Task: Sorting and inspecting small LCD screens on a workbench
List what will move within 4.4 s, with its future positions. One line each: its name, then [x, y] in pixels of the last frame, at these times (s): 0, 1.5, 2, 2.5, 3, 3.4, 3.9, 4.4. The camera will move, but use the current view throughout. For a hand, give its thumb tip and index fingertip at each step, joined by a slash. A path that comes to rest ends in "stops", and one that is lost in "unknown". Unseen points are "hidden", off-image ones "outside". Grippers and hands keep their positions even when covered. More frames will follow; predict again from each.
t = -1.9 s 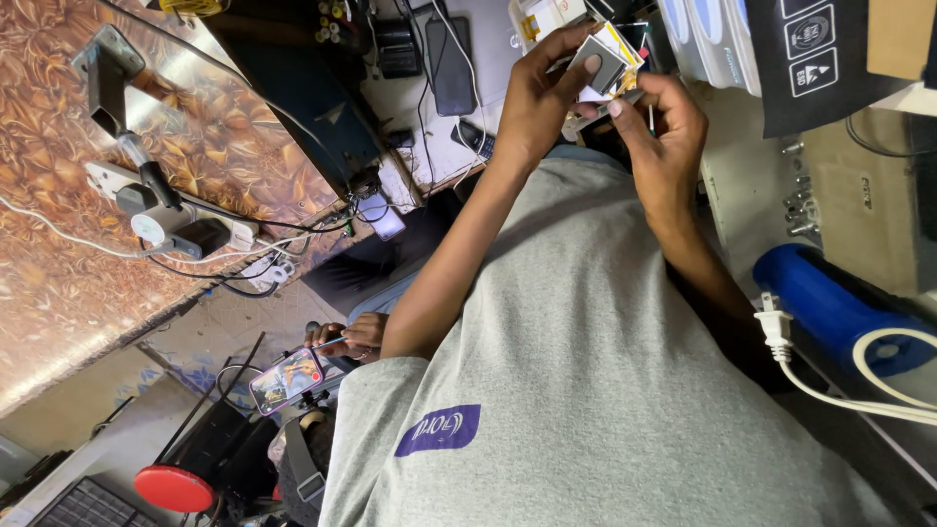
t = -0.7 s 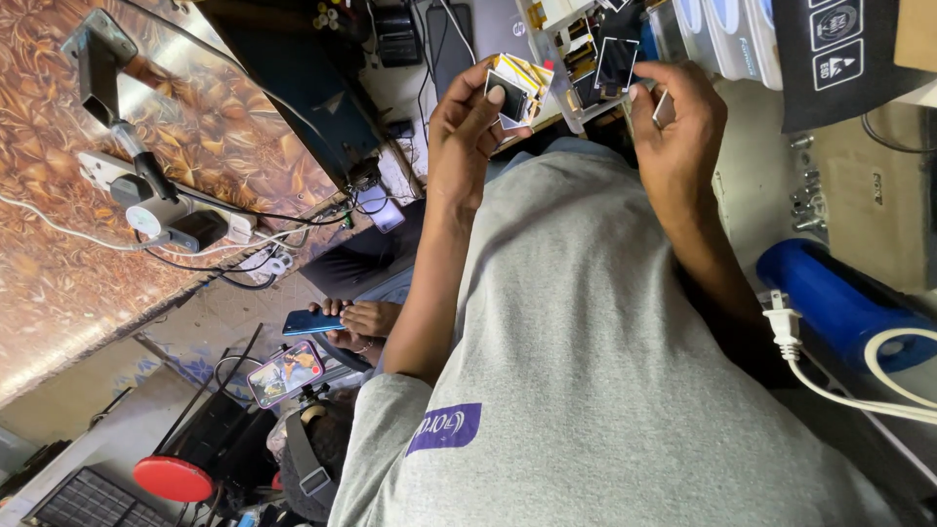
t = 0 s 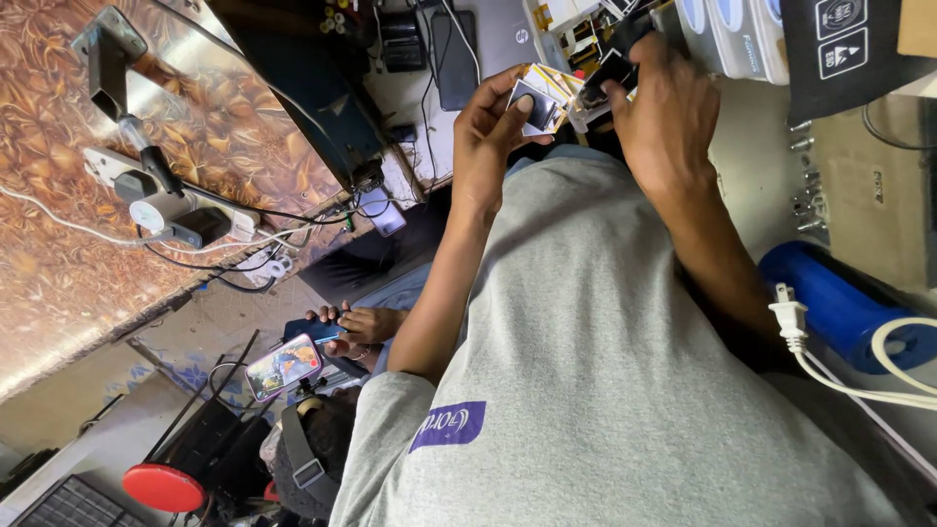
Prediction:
stack of small LCD screens: [543, 100] [596, 92] [582, 93] [497, 157] [505, 177] [468, 170] [457, 159] hidden
small LCD screen with green tab: [611, 73] hidden [644, 88] [621, 103] [654, 213] hidden hidden hidden
small LCD screen with yellow-edged white back: hidden [675, 112] [679, 125] [673, 139] [651, 178] [639, 199] [633, 204] [642, 224]
left hand: [529, 102]/[527, 71] [549, 118]/[566, 62] [526, 107]/[550, 65] [442, 101]/[515, 98] [449, 113]/[526, 95] [441, 126]/[462, 142] [413, 131]/[456, 133] [668, 68]/[626, 3]
right hand: [610, 88]/[635, 60] [646, 96]/[660, 91] [657, 90]/[647, 54] [651, 104]/[634, 72] [681, 171]/[656, 179] [632, 181]/[607, 175] [625, 192]/[617, 201] [635, 204]/[617, 210]

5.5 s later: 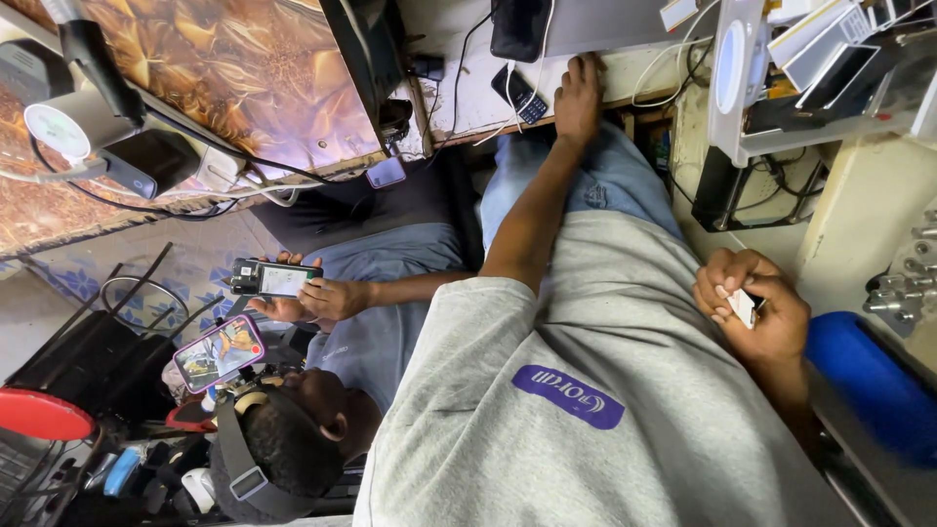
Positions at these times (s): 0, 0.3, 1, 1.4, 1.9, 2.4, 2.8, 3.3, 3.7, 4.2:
small LCD screen with yellow-edged white back: [744, 306] [751, 309] [743, 286] [760, 280] [780, 285] [798, 285] [770, 282] [749, 275] [740, 263] [721, 231]
small LCD screen with orange ribbon: hidden hidden [662, 223] [742, 281] [784, 202] hidden hidden hidden hidden hidden
small LCD screen with red tab: [678, 13] [678, 13] hidden hidden hidden hidden hidden hidden hidden [606, 67]
left hand: [592, 86]/[587, 59] [585, 92]/[583, 69] [657, 259]/[655, 254] [744, 324]/[744, 330] [778, 235]/[776, 237] [749, 130]/[839, 110] [612, 22]/outside [640, 22]/outside [629, 42]/[639, 16] [574, 77]/[579, 75]
right hand: [744, 291]/[732, 294] [750, 289]/[739, 294] [744, 263]/[724, 265] [759, 260]/[745, 264] [783, 260]/[766, 266] [797, 259]/[784, 263] [769, 259]/[758, 264] [741, 256]/[728, 253] [731, 244]/[718, 244] [713, 212]/[676, 161]

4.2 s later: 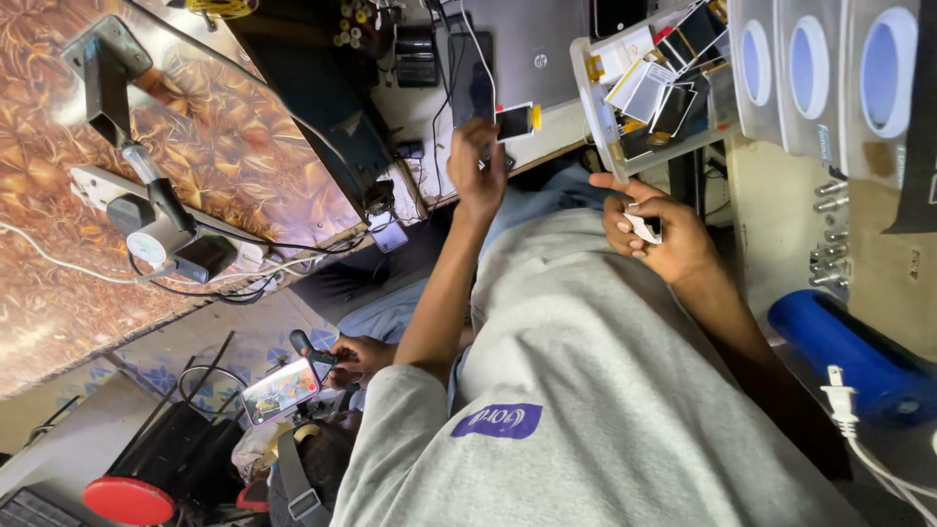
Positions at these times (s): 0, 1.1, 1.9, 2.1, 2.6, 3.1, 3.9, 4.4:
small LCD screen with green tab: hidden hidden hidden hidden hidden [514, 245] [501, 395] [498, 423]
small LCD screen with yellow-edged white back: [644, 227] [662, 226] [633, 228] [635, 227] [630, 203] hidden hidden hidden
clear plastic drawer: [654, 85] [654, 85] [663, 77] [678, 69] [718, 65] stops
left hand: [501, 132]/[502, 130] [638, 84]/[638, 78] [609, 67]/[586, 12] [643, 53]/outside [582, 91]/[610, 88] [505, 230]/[503, 220] [501, 377]/[488, 367] [497, 410]/[484, 397]
right hand: [633, 213]/[594, 179] [656, 206]/[615, 176] [631, 210]/[601, 172] [634, 210]/[608, 178] [618, 181]/[602, 155] [500, 236]/[479, 237] [488, 419]/[474, 420] [481, 445]/[467, 449]

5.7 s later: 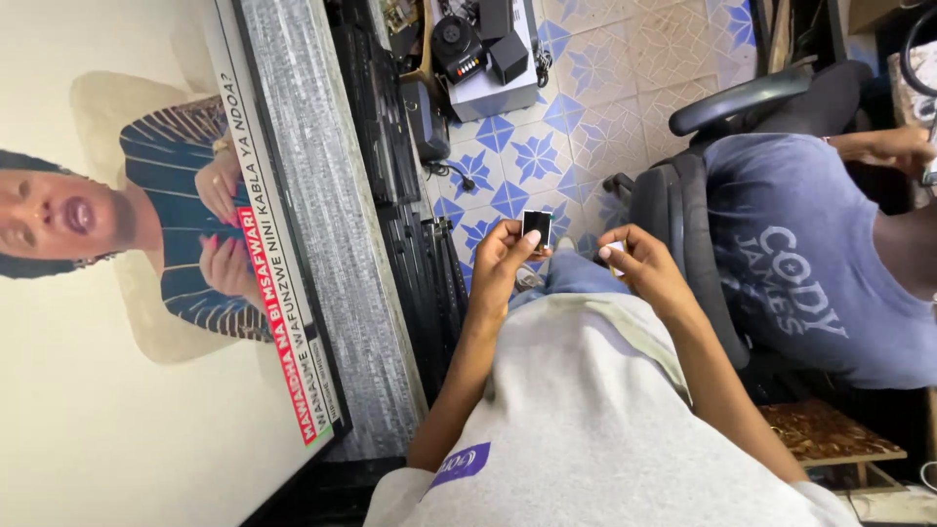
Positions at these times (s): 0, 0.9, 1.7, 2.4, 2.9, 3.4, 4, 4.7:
small LCD screen with green tab: [536, 228] outside outside outside outside outside outside outside
small LCD screen with yellow-edged white back: [615, 258] outside outside outside outside outside outside outside
left hand: [536, 232]/[536, 227] outside outside outside outside unknown
right hand: [600, 254]/[599, 244] outside outside outside outside outside outside outside

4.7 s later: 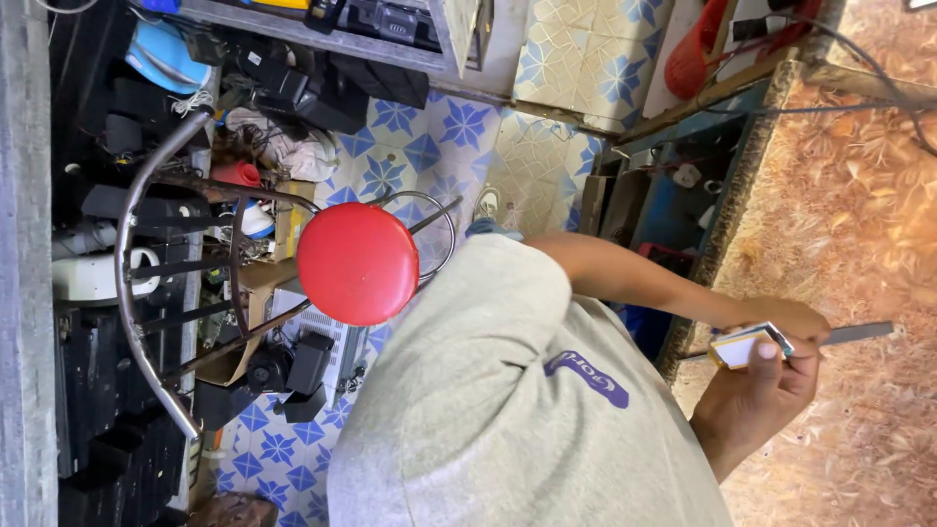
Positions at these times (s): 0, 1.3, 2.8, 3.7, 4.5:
small LCD screen with green tab: [775, 338] [655, 211] [747, 314] [832, 472] [815, 518]
small LCD screen with yellow-edged white back: [741, 348] [633, 234] [725, 325] [810, 475] [796, 512]
black phone battery: hidden [839, 383] [839, 383] [800, 364] [811, 471]
black feature phone: hidden hidden [740, 271] [824, 430] [831, 489]
left hand: [809, 355]/[795, 338] outside [705, 277]/[724, 266] [788, 376]/[834, 376] [783, 466]/[839, 469]
right hand: [767, 338]/[768, 342] [648, 216]/[660, 224] [733, 315]/[732, 314] [827, 473]/[815, 465] [808, 511]/[805, 512]

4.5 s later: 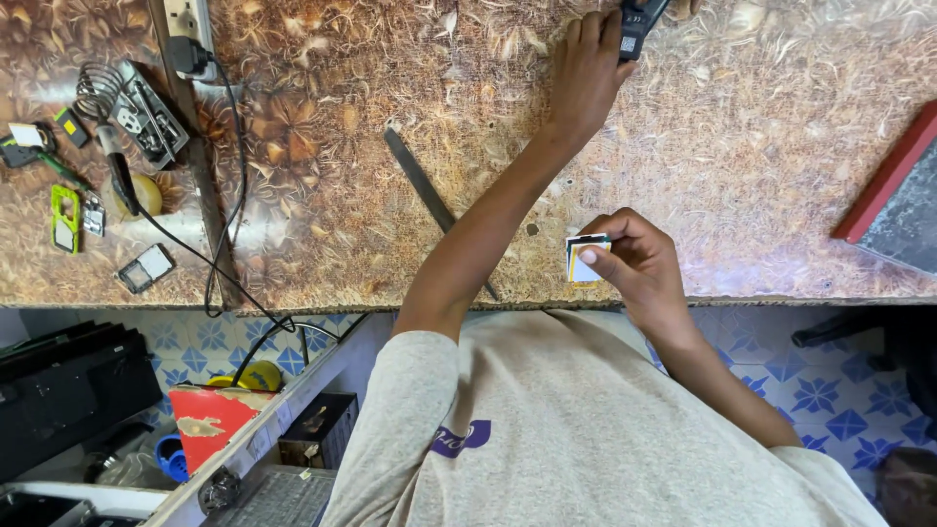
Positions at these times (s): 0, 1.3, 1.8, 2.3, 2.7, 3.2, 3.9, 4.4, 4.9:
small LCD screen with green tab: [589, 240] [91, 311] [61, 266] [43, 240] [31, 233] [18, 236] [10, 233] stops
small LCD screen with yellow-edged white back: [586, 262] [117, 317] [116, 279] [83, 260] [32, 267] [56, 286] [94, 271] [81, 275] [51, 256]
left hand: [634, 68]/[615, 12] [82, 325]/[82, 307] [54, 264]/[56, 254] [37, 240]/[32, 226] [24, 235]/[24, 223] [14, 238]/[9, 230] [2, 254]/[6, 241] [84, 280]/[95, 272] [38, 255]/[57, 258]
right hand: [580, 251]/[588, 242] [105, 309]/[118, 301] [107, 268]/[119, 269] [70, 270]/[97, 263] [21, 276]/[46, 272] [74, 294]/[48, 293] [108, 277]/[88, 278] [70, 291]/[64, 289] [64, 240]/[67, 220]

